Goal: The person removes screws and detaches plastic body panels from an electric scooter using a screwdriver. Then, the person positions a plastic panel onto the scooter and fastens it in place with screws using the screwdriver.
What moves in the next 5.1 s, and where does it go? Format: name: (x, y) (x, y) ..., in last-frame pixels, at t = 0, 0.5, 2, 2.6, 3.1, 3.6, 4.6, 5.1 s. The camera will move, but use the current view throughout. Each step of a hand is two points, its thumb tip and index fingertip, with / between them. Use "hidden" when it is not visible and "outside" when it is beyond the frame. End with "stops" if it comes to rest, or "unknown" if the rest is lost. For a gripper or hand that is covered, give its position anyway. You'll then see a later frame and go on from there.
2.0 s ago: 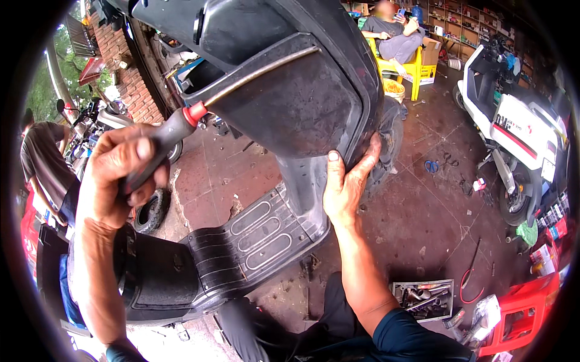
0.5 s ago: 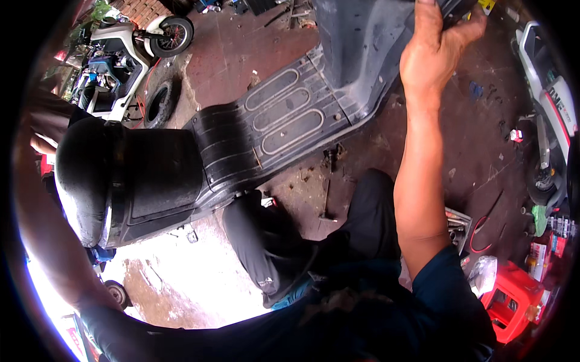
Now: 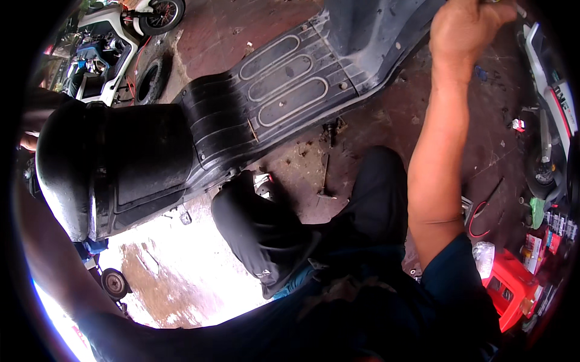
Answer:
long screwdriver with grey and red handle: hidden (152, 133) (248, 152) (294, 142) (295, 145) (297, 140) (317, 68) (317, 74)
small metal screw: hidden hidden hidden hidden (374, 51) (376, 52) outside outside

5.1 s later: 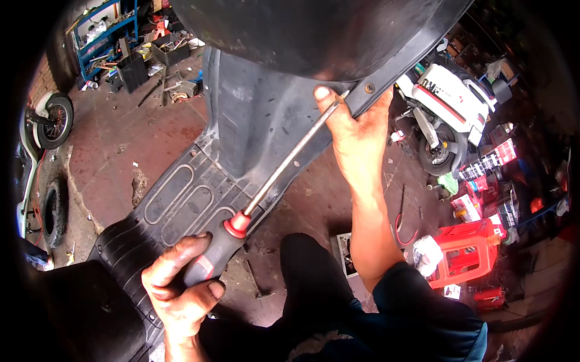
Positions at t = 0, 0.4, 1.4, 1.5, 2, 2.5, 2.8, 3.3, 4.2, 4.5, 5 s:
long screwdriver with grey and red handle: (239, 223) (242, 227) (264, 193) (255, 194) (202, 219) (213, 225) (183, 247) (214, 262) (397, 176) (389, 176) (364, 179)
small metal screw: (343, 95) (348, 103) (362, 93) (355, 89) (287, 91) (309, 97) (280, 109) (269, 198) hidden hidden hidden
left hand: (219, 293)/(197, 240) (219, 295)/(200, 246) (226, 268)/(218, 216) (220, 266)/(212, 216) (196, 284)/(170, 232) (200, 284)/(175, 234) (182, 305)/(159, 255) (206, 300)/(193, 268) (351, 125)/(335, 95) (349, 114)/(338, 93) (350, 139)/(336, 105)
right hand: (318, 95)/(371, 66) (330, 104)/(367, 63) (321, 96)/(390, 70) (321, 98)/(406, 78) (312, 104)/(372, 92) (321, 92)/(381, 79) (323, 127)/(362, 117) (291, 187)/(256, 176) (397, 85)/(388, 94) (391, 83)/(385, 94) (401, 92)/(391, 97)

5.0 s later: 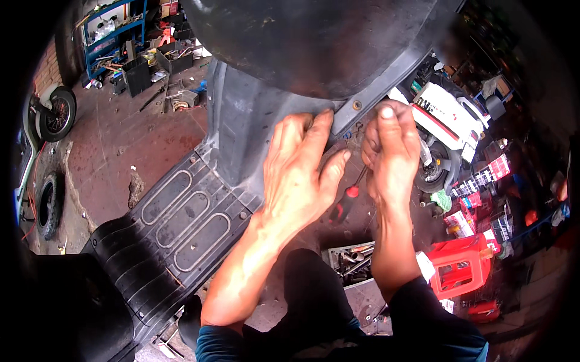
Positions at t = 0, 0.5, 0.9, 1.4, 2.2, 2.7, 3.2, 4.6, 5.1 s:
long screwdriver with grey and red handle: (353, 191) (360, 212) (264, 212) (229, 201) (236, 200) (241, 199) (256, 187) (253, 176) (241, 173)
small metal screw: hidden hidden (380, 120) (356, 77) (328, 116) (347, 119) (355, 112) (354, 105) (343, 109)
left hand: (342, 153)/(329, 121) (311, 255)/(309, 215) (238, 258)/(230, 222) (215, 249)/(205, 208) (216, 248)/(206, 216) (214, 254)/(200, 217) (225, 251)/(207, 212) (202, 246)/(190, 192) (172, 213)/(166, 179)
right hand: (390, 110)/(381, 114) (474, 146)/(461, 128) (359, 147)/(356, 128) (359, 135)/(328, 111) (345, 143)/(410, 104) (329, 115)/(397, 84) (331, 111)/(400, 86) (310, 112)/(380, 87) (307, 114)/(386, 86)

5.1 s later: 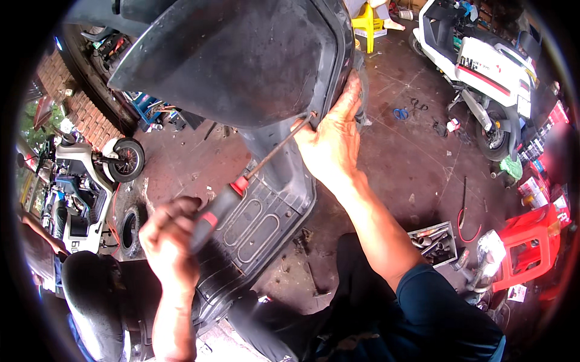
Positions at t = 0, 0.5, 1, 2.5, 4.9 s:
long screwdriver with grey and red handle: (240, 185) (239, 182) (239, 180) (233, 164) (195, 145)
left hand: (197, 213)/(197, 196) (186, 204)/(208, 200) (201, 218)/(209, 203) (199, 211)/(187, 179) (149, 204)/(155, 180)
right hand: (305, 122)/(365, 71) (300, 120)/(362, 71) (298, 122)/(362, 76) (304, 108)/(363, 67) unknown

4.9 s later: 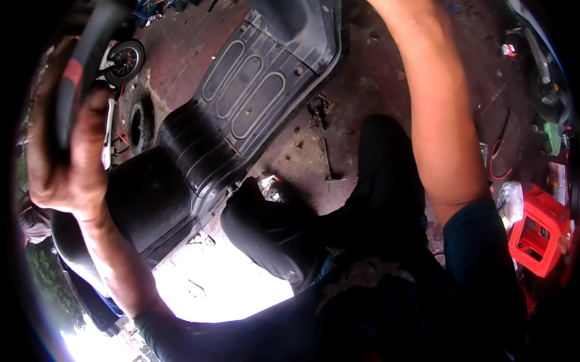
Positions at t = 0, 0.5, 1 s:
long screwdriver with grey and red handle: (111, 11) (93, 23) (113, 10)
left hand: (52, 128)/(66, 87) (48, 135)/(82, 74) (47, 123)/(68, 69)

